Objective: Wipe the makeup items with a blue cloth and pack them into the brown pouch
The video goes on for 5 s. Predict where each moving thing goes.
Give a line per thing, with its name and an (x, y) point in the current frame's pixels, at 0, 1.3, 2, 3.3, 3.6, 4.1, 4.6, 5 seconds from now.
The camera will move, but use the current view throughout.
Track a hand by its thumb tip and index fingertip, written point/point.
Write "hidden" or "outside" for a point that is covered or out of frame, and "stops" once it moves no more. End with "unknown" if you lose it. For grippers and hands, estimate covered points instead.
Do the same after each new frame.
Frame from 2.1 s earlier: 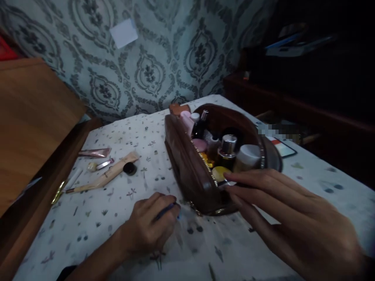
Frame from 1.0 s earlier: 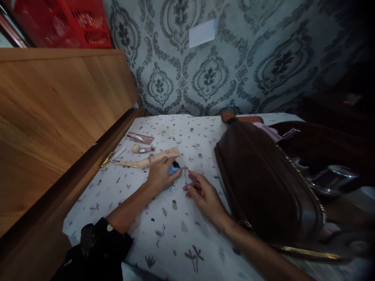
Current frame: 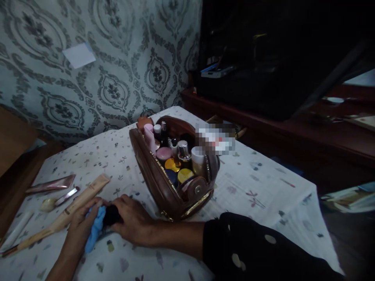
blue cloth: (96, 228) (101, 223) (103, 227) (134, 227) (139, 212) stops
small jar with black lid: (111, 215) (109, 207) (117, 201) (134, 200) (163, 152) (162, 157) (161, 160) (160, 163)
left hand: (103, 200)/(105, 203) (92, 205)/(111, 196) (106, 201)/(110, 219) (146, 187)/(151, 171) (138, 186)/(149, 175) (141, 189)/(152, 174) (142, 190)/(153, 172) (141, 189)/(154, 171)
right hand: (109, 229)/(109, 210) (101, 224)/(104, 198) (113, 210)/(114, 195) (130, 225)/(130, 186) (160, 165)/(160, 144) (156, 167)/(151, 164) (160, 165)/(158, 167) (163, 151)/(163, 162)

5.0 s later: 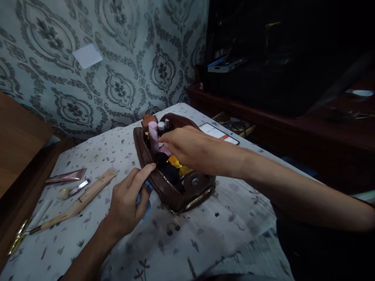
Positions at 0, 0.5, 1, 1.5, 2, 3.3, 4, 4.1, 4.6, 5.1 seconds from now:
blue cloth: (144, 203) (141, 200) (96, 198) (75, 197) (80, 200) (85, 225) (103, 216) (101, 215) (101, 217) (101, 218)
pink lip gloss with silver cap: (79, 187) (79, 187) (79, 187) (79, 187) (83, 185) (108, 206) (119, 200) (119, 203) (117, 204) (114, 203)
beige cosmetic tube: (92, 192) (92, 192) (91, 189) (80, 204) stops
left hand: (144, 183)/(156, 166) (144, 184)/(151, 162) (87, 187)/(89, 188) (71, 187)/(75, 181) (83, 187)/(81, 182) (92, 208)/(88, 214) (101, 212)/(110, 200) (99, 214)/(110, 199) (103, 210)/(108, 203) (100, 211)/(109, 207)
right hand: (165, 147)/(165, 158) (155, 150)/(151, 155) (108, 235)/(107, 241) (112, 221)/(105, 209) (118, 212)/(109, 205) (109, 210)/(112, 202) (112, 208)/(115, 204) (111, 210)/(114, 205) (114, 210)/(113, 203) (110, 210)/(115, 202)

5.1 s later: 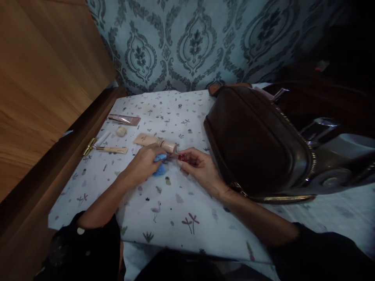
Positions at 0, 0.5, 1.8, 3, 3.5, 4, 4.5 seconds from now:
blue cloth: (159, 164) (167, 171) (151, 168) (150, 166) (151, 177) (163, 174) (157, 176)
pink lip gloss with silver cap: (175, 157) (181, 161) (171, 163) (168, 164) (170, 166) (175, 166) (175, 162)
left hand: (160, 158)/(169, 159) (165, 162)/(176, 162) (150, 160)/(156, 165) (151, 157)/(159, 159) (150, 166)/(158, 170) (159, 166)/(166, 168) (160, 165)/(165, 167)
right hand: (177, 161)/(178, 156) (176, 165)/(177, 161) (175, 168)/(173, 162) (172, 168)/(173, 164) (173, 169)/(173, 163) (171, 171)/(175, 165) (174, 167)/(175, 159)

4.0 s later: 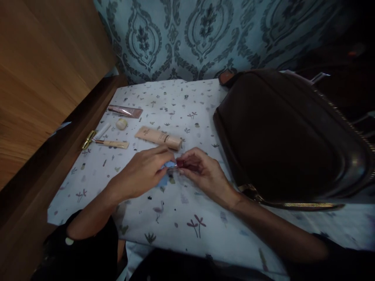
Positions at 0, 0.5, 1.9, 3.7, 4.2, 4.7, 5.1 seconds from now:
blue cloth: (167, 172) (160, 175) (288, 161) (305, 56) (166, 124) (119, 135) (145, 145)
pink lip gloss with silver cap: (180, 164) (181, 160) outside (343, 80) hidden hidden hidden
small pale yellow jar: (122, 123) (122, 123) (122, 123) (122, 123) (122, 123) (137, 127) (158, 131)
left hand: (162, 163)/(170, 166) (164, 162)/(169, 164) (337, 118)/(291, 112) (326, 32)/(349, 23) (166, 108)/(171, 107) (127, 125)/(121, 123) (160, 136)/(159, 126)

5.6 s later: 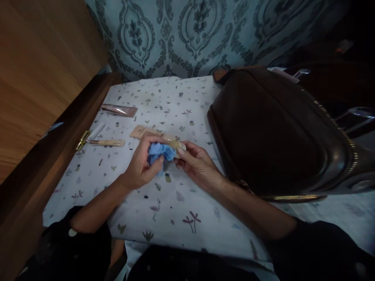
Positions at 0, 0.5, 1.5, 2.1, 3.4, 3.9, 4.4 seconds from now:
blue cloth: (160, 154) (159, 164) (178, 172) (178, 175) hidden hidden (338, 185)
small pale yellow jar: (177, 148) (173, 156) (176, 150) (179, 153) (169, 158) (219, 175) hidden
left hand: (167, 156)/(168, 143) (163, 149)/(169, 146) (172, 161)/(174, 142) (171, 165)/(179, 145) unknown
right hand: (176, 149)/(174, 146) (167, 165)/(172, 151) (176, 155)/(175, 143) (181, 151)/(177, 148) (163, 172)/(167, 143) (219, 185)/(212, 153) unknown

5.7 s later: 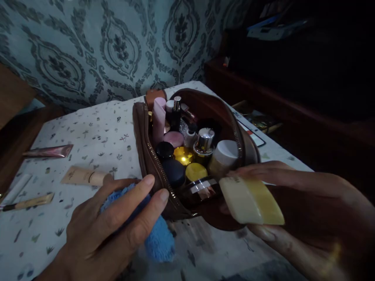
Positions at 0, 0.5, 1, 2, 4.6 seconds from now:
blue cloth: (146, 226) (144, 227) (147, 230) (149, 233) (98, 203)
left hand: (134, 218)/(163, 197) (135, 225)/(166, 209) (132, 226)/(158, 203) (125, 212)/(161, 196) (92, 194)/(102, 186)

